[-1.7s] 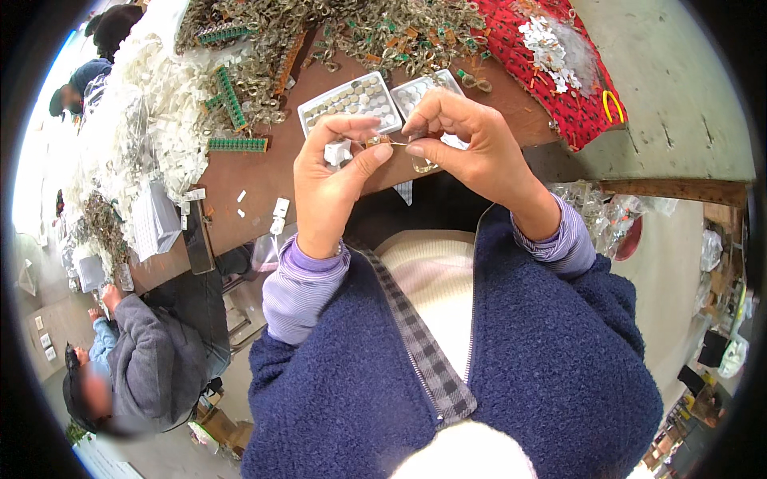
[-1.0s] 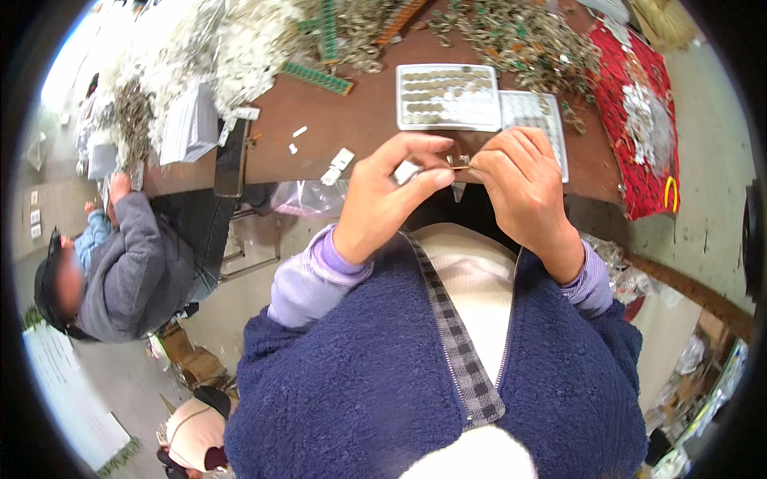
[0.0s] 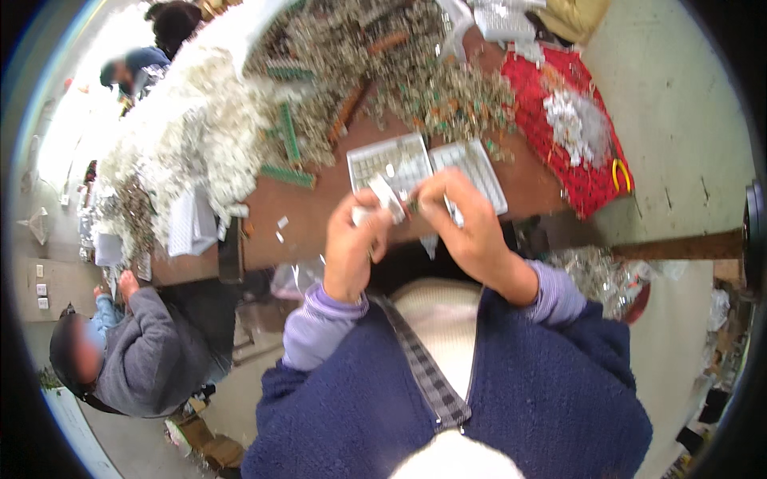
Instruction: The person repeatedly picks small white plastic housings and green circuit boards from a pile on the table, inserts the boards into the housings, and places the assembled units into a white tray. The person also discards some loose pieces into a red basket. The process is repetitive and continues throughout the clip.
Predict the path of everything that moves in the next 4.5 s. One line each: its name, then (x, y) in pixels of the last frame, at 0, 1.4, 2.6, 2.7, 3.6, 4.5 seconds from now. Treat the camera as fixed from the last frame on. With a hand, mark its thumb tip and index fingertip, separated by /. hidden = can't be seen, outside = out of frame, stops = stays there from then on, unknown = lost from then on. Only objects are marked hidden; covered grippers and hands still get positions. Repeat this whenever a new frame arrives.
white hinged plastic housing: (386, 195) (412, 216) (398, 228) (398, 229) (361, 208) (391, 198)
small green circuit board with coiled LED wire: (412, 200) (425, 234) (404, 247) (406, 247) (391, 235) (394, 210)
bunch of white housings with LED wires: (361, 216) (383, 227) (368, 244) (371, 249) (343, 238) (365, 228)
left hand: (385, 211)/(384, 201) (419, 241)/(402, 219) (411, 258)/(387, 237) (411, 254)/(389, 237) (361, 220)/(362, 216) (397, 221)/(388, 200)
right hand: (423, 205)/(425, 206) (437, 238)/(443, 236) (419, 259)/(417, 250) (419, 255)/(416, 246) (400, 219)/(399, 205) (400, 208)/(394, 200)

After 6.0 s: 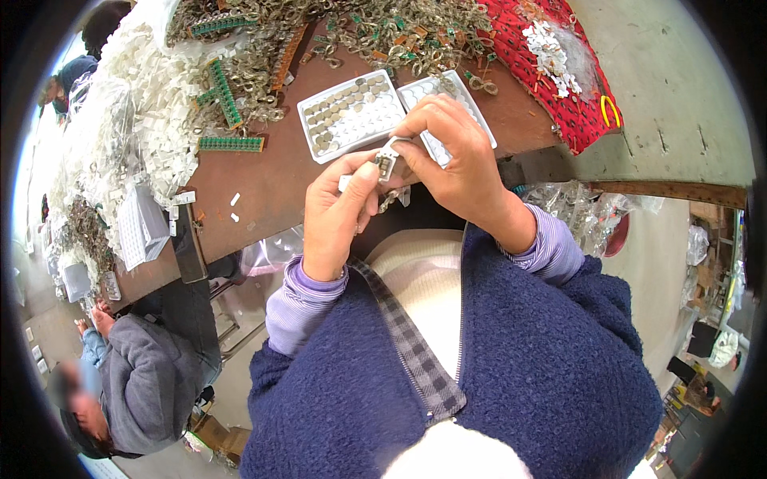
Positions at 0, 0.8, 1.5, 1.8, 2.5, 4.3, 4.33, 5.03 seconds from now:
white hinged plastic housing: (386, 159) (490, 120) (523, 124) (511, 128) (463, 134) hidden hidden hidden
small green circuit board with coiled LED wire: (387, 171) (464, 159) (504, 122) (510, 120) hidden hidden hidden hidden
bunch of white housings with LED wires: (346, 183) (460, 121) (487, 118) (478, 130) (427, 138) hidden hidden (307, 171)
small green circuit board with coiled LED wire: hidden hidden hidden hidden hidden (397, 134) (395, 136) (360, 159)
left hand: (377, 170)/(383, 159) (484, 115)/(483, 117) (518, 133)/(521, 108) (508, 139)/(505, 123) (465, 145)/(457, 134) (198, 180)/(190, 174) (196, 179)/(188, 174) (337, 145)/(340, 146)
right hand: (402, 144)/(406, 134) (524, 131)/(536, 121) (538, 119)/(544, 104) (525, 134)/(530, 124) (476, 141)/(482, 134) (416, 136)/(408, 134) (412, 137)/(405, 136) (376, 162)/(378, 163)

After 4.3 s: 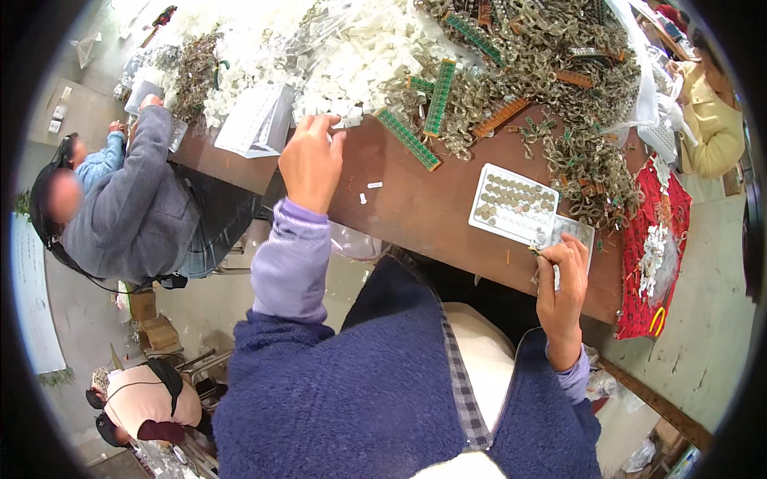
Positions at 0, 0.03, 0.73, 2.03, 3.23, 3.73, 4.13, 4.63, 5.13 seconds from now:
bunch of white housings with LED wires: hidden hidden (474, 232) (488, 263) (448, 249) (475, 257) (420, 231) (455, 246) (564, 268)
white hinged plastic housing: hidden hidden (522, 233) (522, 258) (488, 205) (517, 249) (459, 207) (536, 248) (596, 285)
small green circuit board with coiled LED wire: (536, 249) (533, 249) (516, 258) (530, 279) (484, 242) (510, 276) (460, 241) hidden hidden
left hand: (350, 136)/(346, 125) (347, 132)/(343, 122) (509, 235)/(505, 233) (521, 274)/(519, 267) (478, 220)/(485, 208) (505, 268)/(507, 248) (451, 224)/(460, 217) (485, 254)/(487, 241) (581, 281)/(582, 273)
right hand: (545, 260)/(544, 257) (542, 258)/(541, 256) (525, 270)/(530, 274) (538, 289)/(546, 295) (526, 211)/(527, 207) (524, 265)/(530, 258) (495, 223)/(498, 217) (502, 259)/(514, 255) (594, 301)/(608, 300)

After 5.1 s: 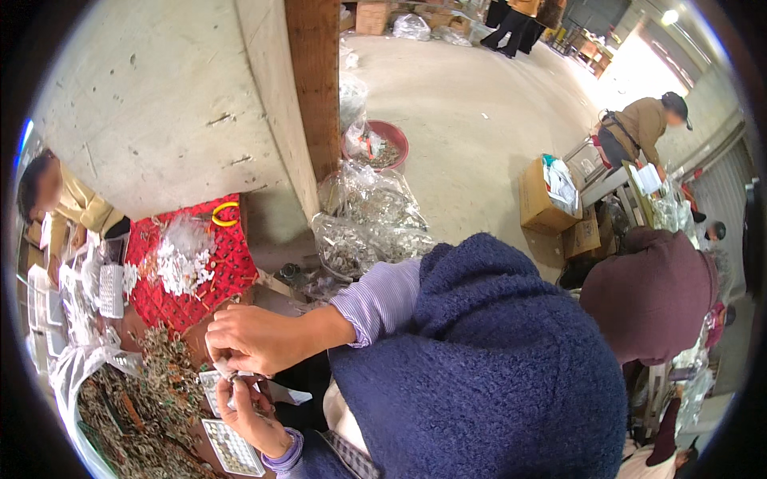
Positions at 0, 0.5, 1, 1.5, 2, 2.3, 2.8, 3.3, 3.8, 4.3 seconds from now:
bunch of white housings with LED wires: (235, 404) (232, 397) (229, 390) (226, 382) hidden hidden hidden hidden (255, 406) (259, 409)
white hinged plastic housing: (224, 369) (232, 371) (241, 374) (215, 353) (220, 360) (222, 380) (222, 388) (222, 397) (233, 373) (244, 382)
small green circuit board with coiled LED wire: hidden hidden hidden (219, 341) (235, 351) (241, 390) (246, 387) (252, 382) (258, 378) (269, 387)
left hand: (232, 382)/(230, 372) (237, 388)/(232, 379) (245, 380)/(250, 378) (217, 360)/(212, 355) (215, 367)/(209, 351) (231, 394)/(211, 377) (226, 407)/(222, 388) (225, 409)/(212, 391) (229, 384)/(233, 369) (236, 391)/(244, 386)
right hand: (233, 371)/(222, 360) (238, 376)/(232, 367) (264, 384)/(249, 373) (217, 273)/(217, 268) (207, 333)/(209, 325) (221, 371)/(218, 362) (241, 397)/(224, 384) (227, 395)/(222, 384) (226, 361)/(225, 358) (236, 363)/(233, 359)

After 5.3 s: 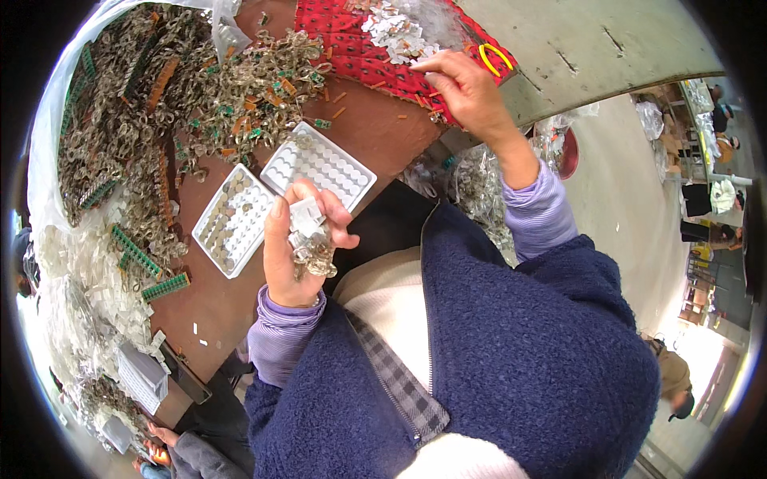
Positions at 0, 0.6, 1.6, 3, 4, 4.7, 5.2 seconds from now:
bunch of white housings with LED wires: (312, 243) (315, 258) (270, 276) hidden hidden hidden hidden
small green circuit board with coiled LED wire: hidden hidden (291, 89) (240, 263) (239, 275) (216, 349) (231, 282)
white hinged plastic housing: hidden hidden hidden hidden hidden (154, 316) (205, 288)
left hand: (265, 197)/(310, 207) (272, 213)/(306, 207) (232, 241)/(257, 209) (240, 272)/(225, 261) (150, 313)/(138, 317) (142, 312)/(157, 313) (229, 296)/(205, 271)
right hand: (425, 80)/(412, 68) (449, 133)/(433, 130) (305, 88)/(311, 75) (251, 265)/(244, 255) (252, 272)/(245, 272) (225, 341)/(220, 341) (243, 284)/(241, 282)

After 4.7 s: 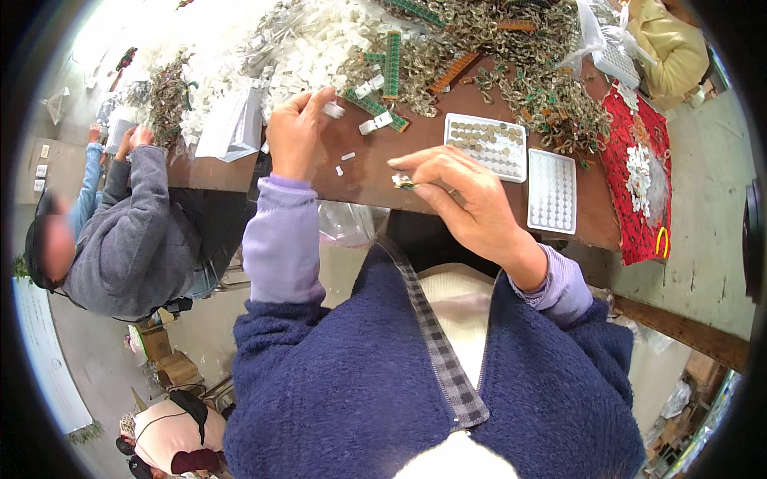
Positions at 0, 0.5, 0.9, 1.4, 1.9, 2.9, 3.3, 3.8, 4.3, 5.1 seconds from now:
small green circuit board with coiled LED wire: (403, 182) (473, 169) (468, 195) (477, 198) (495, 218) (464, 170) (492, 188) (451, 181) (480, 187) hidden
white hinged plastic housing: (332, 109) (438, 148) (461, 176) (471, 173) (492, 190) (469, 158) (490, 190) (447, 160) (487, 180) (502, 192)
left hand: (333, 94)/(333, 111) (449, 172)/(449, 141) (465, 203)/(456, 178) (469, 196)/(460, 187) (481, 185)/(478, 181) (459, 176)/(462, 162) (490, 205)/(491, 183) (442, 174)/(447, 165) (483, 200)/(482, 187) (493, 192)/(494, 188)
right hand: (419, 188)/(418, 182) (477, 180)/(478, 177) (476, 204)/(475, 207) (489, 204)/(491, 200) (500, 203)/(509, 200) (490, 171)/(494, 165) (497, 197)/(500, 180) (478, 157)/(480, 149) (497, 196)/(500, 181) (504, 214)/(521, 209)

